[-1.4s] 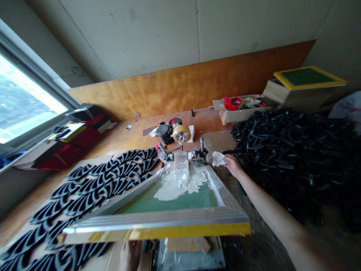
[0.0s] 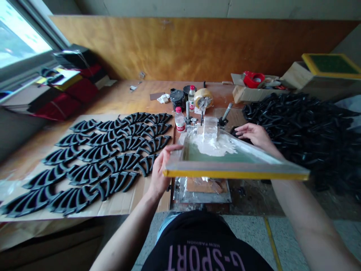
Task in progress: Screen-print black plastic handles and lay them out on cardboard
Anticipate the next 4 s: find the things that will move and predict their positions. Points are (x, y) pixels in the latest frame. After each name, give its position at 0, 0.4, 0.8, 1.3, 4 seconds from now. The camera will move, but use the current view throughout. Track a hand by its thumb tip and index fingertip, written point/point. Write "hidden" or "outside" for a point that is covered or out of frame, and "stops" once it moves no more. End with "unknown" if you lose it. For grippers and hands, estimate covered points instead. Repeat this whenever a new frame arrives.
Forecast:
screen-printing frame with green mesh: (220, 153) (209, 175) (209, 176) (215, 171) (218, 165)
translucent block squeegee: (210, 126) (207, 146) (214, 170) (215, 134) (215, 134)
left hand: (166, 151)/(180, 150) (181, 181)/(183, 175) (181, 181)/(182, 176) (173, 169)/(182, 169) (178, 170)/(181, 165)
right hand: (240, 132)/(238, 130) (206, 153)/(207, 149) (211, 177)/(212, 174) (233, 128)/(235, 120) (214, 191)/(207, 180)

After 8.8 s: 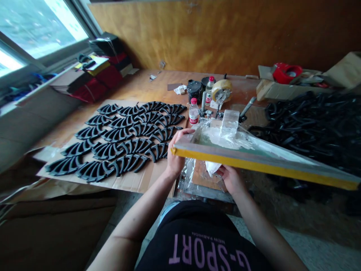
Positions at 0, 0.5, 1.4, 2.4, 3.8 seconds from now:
screen-printing frame with green mesh: (243, 147) (253, 131) (253, 131) (255, 144) (260, 136)
crumpled white tissue: (213, 168) (215, 168) (207, 168) (216, 145) (216, 141)
left hand: (186, 137)/(193, 134) (200, 157)/(201, 153) (205, 164)/(200, 164) (191, 143)/(189, 129) (191, 133)/(190, 123)
right hand: (222, 159)/(221, 158) (226, 163)/(226, 161) (212, 173)/(211, 163) (221, 139)/(221, 140) (228, 134)/(222, 136)

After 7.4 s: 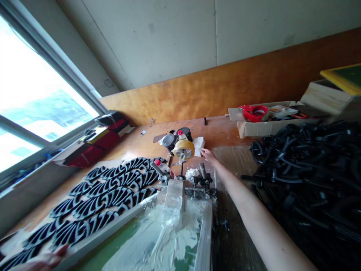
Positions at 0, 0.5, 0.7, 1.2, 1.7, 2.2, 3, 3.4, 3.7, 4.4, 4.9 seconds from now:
folded white tissue sheet: (199, 146) (202, 139) (221, 150) outside outside (113, 269) (124, 243) (127, 237) (126, 242) (135, 238) (131, 236)
right hand: (202, 151)/(200, 149) (207, 133)/(204, 134) (235, 149)/(236, 146) outside outside/(164, 263) (122, 257)/(132, 251) (127, 241)/(140, 235) (132, 232)/(154, 221) (130, 233)/(153, 225) (140, 234)/(150, 235) (142, 228)/(150, 226)

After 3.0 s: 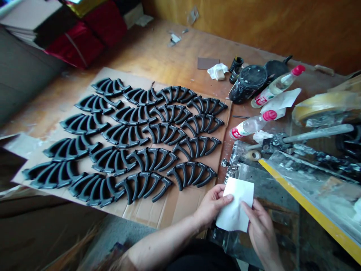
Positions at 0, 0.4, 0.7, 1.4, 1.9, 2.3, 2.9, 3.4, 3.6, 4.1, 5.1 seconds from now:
folded white tissue sheet: (236, 205) (229, 196) (232, 202) (234, 197) (235, 196) (240, 194) (244, 207) (251, 211) (253, 214) (256, 240) (270, 243)
clear plastic bottle with red cap: (253, 125) (253, 125) (253, 125) (253, 125) (253, 125) (253, 125) (258, 120) (245, 144) (222, 194) (209, 224) (218, 233)
left hand: (232, 198)/(232, 193) (232, 192)/(227, 187) (223, 180)/(230, 183) (233, 184)/(229, 184) (228, 181)/(226, 185) (233, 154)/(239, 149) (257, 131)/(253, 120) (250, 160)/(242, 137) (222, 204)/(223, 185) (215, 232)/(221, 219) (224, 238)/(228, 226)
right hand: (241, 205)/(237, 194) (240, 195)/(250, 183) (237, 195)/(241, 184) (237, 193)/(234, 190) (248, 192)/(243, 187) (248, 191)/(243, 189) (251, 210)/(248, 200) (260, 214)/(250, 207) (263, 218)/(253, 206) (276, 248)/(254, 226) (293, 244)/(274, 226)

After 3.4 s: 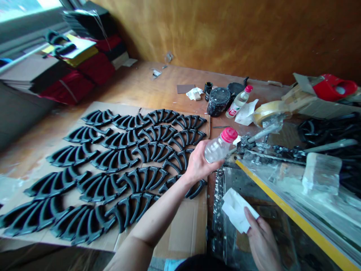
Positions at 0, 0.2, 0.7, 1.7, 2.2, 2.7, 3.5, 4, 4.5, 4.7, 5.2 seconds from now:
folded white tissue sheet: (239, 210) (239, 212) (244, 236) (257, 236) (256, 227) (256, 230) (255, 235) (275, 241) (257, 244) (251, 239) (252, 243)
clear plastic bottle with red cap: (216, 149) (208, 198) (199, 229) (207, 235) (211, 203) (230, 124) (227, 129) stops
curved black plastic handle: (199, 188) (199, 188) (199, 188) (199, 188) (199, 188) (199, 188) (200, 184) (213, 205) (231, 239) (230, 240) (229, 242)
left hand: (222, 161)/(213, 144) (209, 207)/(207, 189) (206, 236)/(210, 222) (214, 239)/(217, 227) (219, 211)/(211, 193) (234, 132)/(227, 121) (201, 186)/(200, 181) (215, 220)/(214, 214) (236, 260)/(235, 252) (235, 259)/(234, 251) (235, 258)/(234, 254)
right hand: (244, 210)/(238, 207) (246, 212)/(240, 205) (258, 237)/(242, 224) (273, 231)/(257, 219) (278, 227)/(260, 211) unknown

